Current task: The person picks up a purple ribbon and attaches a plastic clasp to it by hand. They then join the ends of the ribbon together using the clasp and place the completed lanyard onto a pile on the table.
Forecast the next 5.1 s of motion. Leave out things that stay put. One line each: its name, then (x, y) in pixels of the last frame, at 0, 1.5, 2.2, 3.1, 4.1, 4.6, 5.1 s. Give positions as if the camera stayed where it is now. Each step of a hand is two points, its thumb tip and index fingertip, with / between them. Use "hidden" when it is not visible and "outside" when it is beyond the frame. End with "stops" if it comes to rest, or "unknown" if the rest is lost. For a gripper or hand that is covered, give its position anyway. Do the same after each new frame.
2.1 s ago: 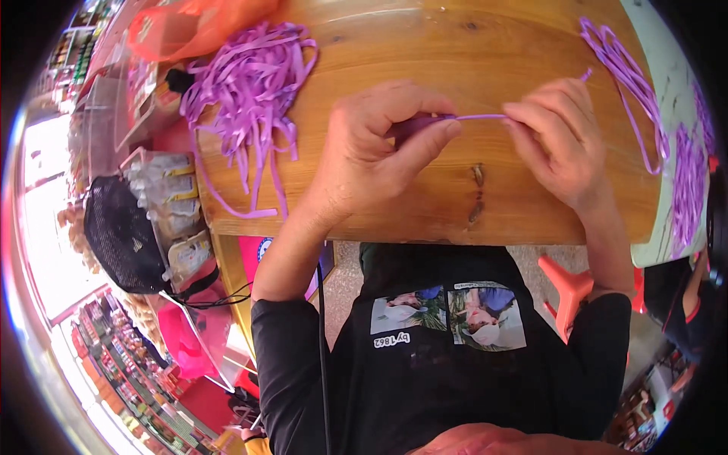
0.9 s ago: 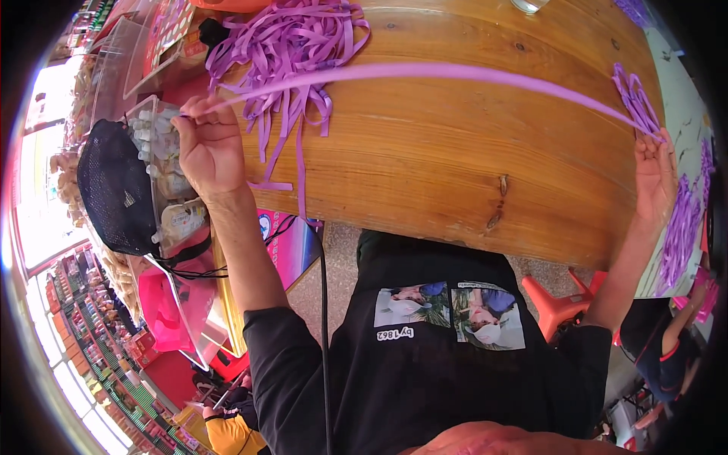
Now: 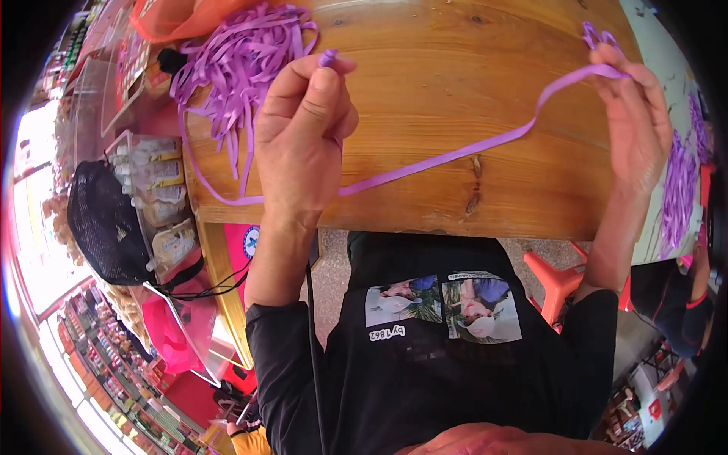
purple ribbon lanyard with plastic clasp: (421, 166) (467, 199) (459, 190) (460, 186) (458, 188) stops
left hand: (317, 67)/(345, 64) (468, 131)/(475, 124) (476, 136)/(477, 132) (476, 152)/(470, 144) (449, 127)/(454, 108) (449, 117)/(449, 102) (450, 103)/(452, 99)
right hand: (633, 82)/(627, 57) (493, 124)/(492, 103) (491, 132)/(490, 109) (489, 139)/(484, 114) (499, 118)/(490, 92) (491, 119)/(483, 89) (486, 118)/(483, 94)

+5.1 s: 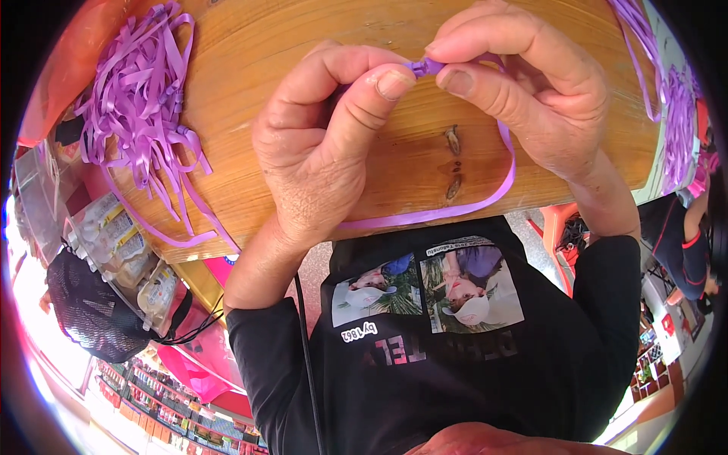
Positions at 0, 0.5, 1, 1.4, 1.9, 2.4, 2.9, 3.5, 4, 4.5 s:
purple ribbon lanyard with plastic clasp: (423, 216) (418, 214) (419, 210) (420, 208) (427, 205) (422, 201) (418, 201) (426, 195) stops
left hand: (397, 75)/(399, 63) (397, 75)/(400, 68) (403, 100)/(395, 93) (413, 106)/(399, 94) (414, 118)/(399, 97) (429, 137)/(411, 102) (435, 122)/(407, 105) (426, 120)/(409, 101) (433, 145)/(408, 117) (441, 126)/(419, 103)
right hand: (465, 89)/(454, 51) (457, 86)/(444, 51) (448, 106)/(443, 73) (452, 107)/(438, 75) (455, 107)/(444, 73) (458, 121)/(438, 81) (467, 112)/(449, 72) (466, 112)/(445, 75) (465, 124)/(431, 87) (464, 117)/(448, 74)

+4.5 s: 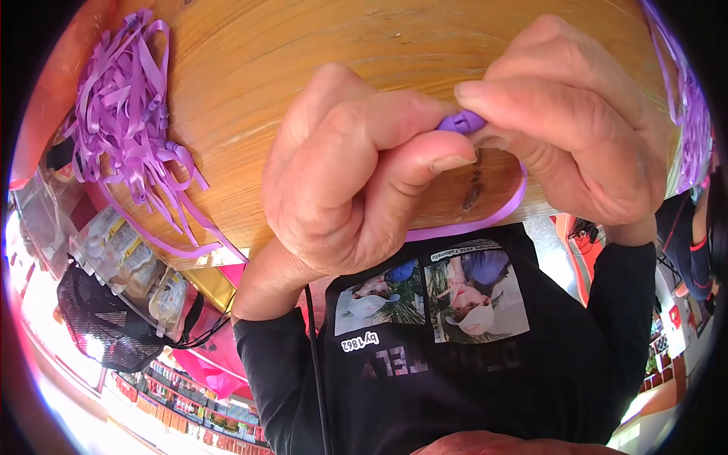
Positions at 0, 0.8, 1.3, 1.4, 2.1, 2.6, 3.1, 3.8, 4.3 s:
purple ribbon lanyard with plastic clasp: (444, 231) (439, 247) (421, 246) (415, 249) (425, 245) (429, 240) (433, 240) (416, 240) (409, 249)
left hand: (466, 152)/(438, 117) (473, 170)/(457, 117) (436, 99)/(445, 62) (428, 97)/(434, 55) (416, 99)/(422, 62) (418, 87)/(418, 57) (413, 84)/(423, 58) (423, 87)/(429, 70) (425, 89)/(436, 90)
right hand: (493, 136)/(477, 87) (507, 123)/(490, 71) (514, 104)/(483, 25) (512, 95)/(479, 16) (463, 89)/(411, 20) (465, 82)/(428, 23) (467, 82)/(439, 29) (477, 98)/(449, 46) (466, 119)/(468, 62)

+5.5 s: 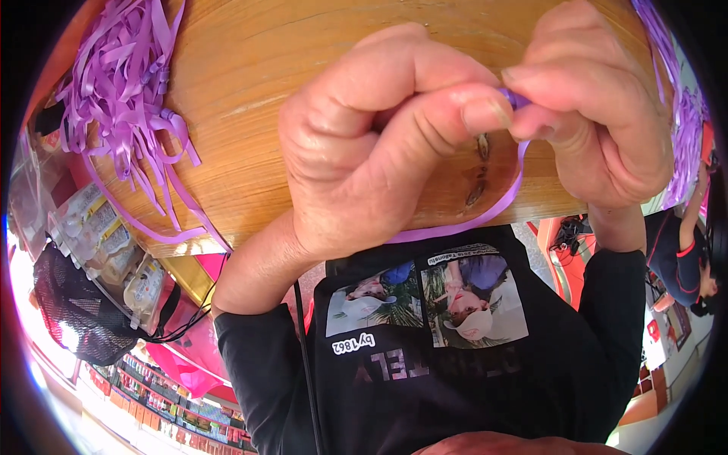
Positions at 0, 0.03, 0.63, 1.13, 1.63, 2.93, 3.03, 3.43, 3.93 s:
left hand: (488, 104)/(487, 94) (488, 101)/(489, 92) (462, 71)/(467, 77) (448, 63)/(461, 67) (427, 52)/(443, 52) (461, 68)/(463, 60) (448, 61)/(456, 54) (464, 71)/(462, 67) (472, 86)/(467, 84)
right hand: (501, 122)/(513, 71) (501, 120)/(514, 67) (511, 90)/(517, 30) (519, 98)/(517, 51) (512, 89)/(504, 55) (490, 107)/(492, 72) (487, 112)/(487, 74) (520, 94)/(522, 57) (522, 120)/(520, 63)

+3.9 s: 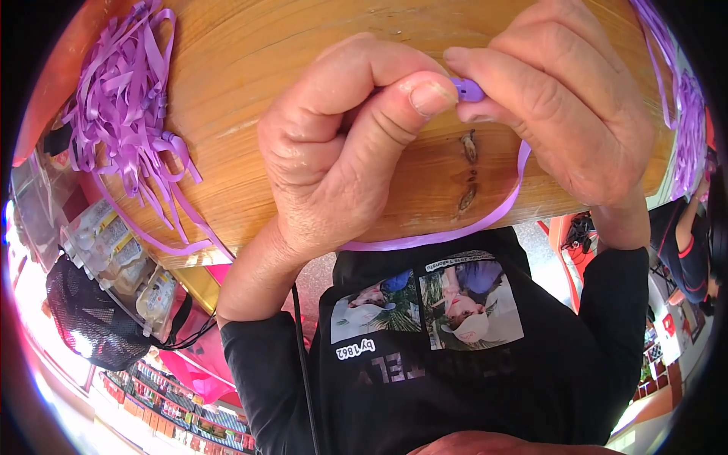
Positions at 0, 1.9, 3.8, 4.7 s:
purple ribbon lanyard with plastic clasp: (430, 240) (415, 251) (415, 271) (420, 255)
left hand: (439, 90)/(438, 88) (461, 125)/(452, 109) (402, 44)/(435, 76) (357, 36)/(403, 45)
right hand: (500, 120)/(490, 60) (472, 133)/(480, 89) (509, 66)/outside (561, 25)/outside

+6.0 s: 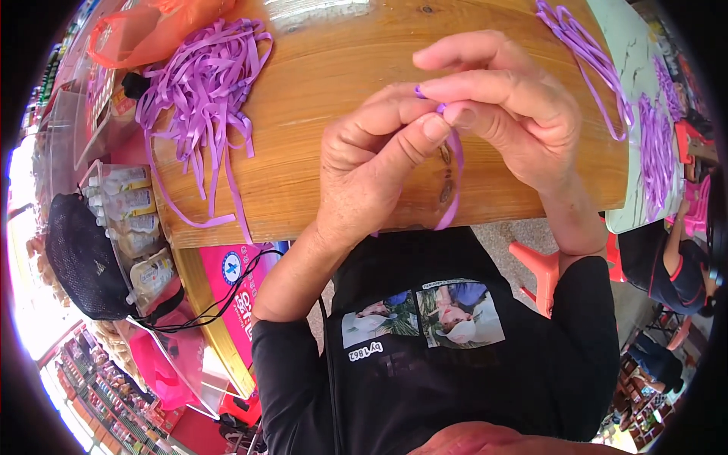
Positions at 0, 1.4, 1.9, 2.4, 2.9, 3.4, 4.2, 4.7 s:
purple ribbon lanyard with plastic clasp: (447, 218) (422, 211) (422, 200) (420, 194) (422, 185) (420, 182) (438, 163) (442, 160)
left hand: (443, 128)/(454, 113) (405, 131)/(413, 121) (433, 143)/(435, 131) (444, 136)/(442, 127) (442, 124)/(450, 119) (440, 130)/(450, 121) (444, 131)/(450, 117) (447, 133)/(454, 126)
right hand: (455, 124)/(435, 78) (471, 116)/(460, 76) (469, 141)/(463, 98) (465, 144)/(460, 112) (468, 140)/(458, 106) (472, 134)/(460, 102) (472, 127)/(460, 94) (476, 124)/(458, 100)

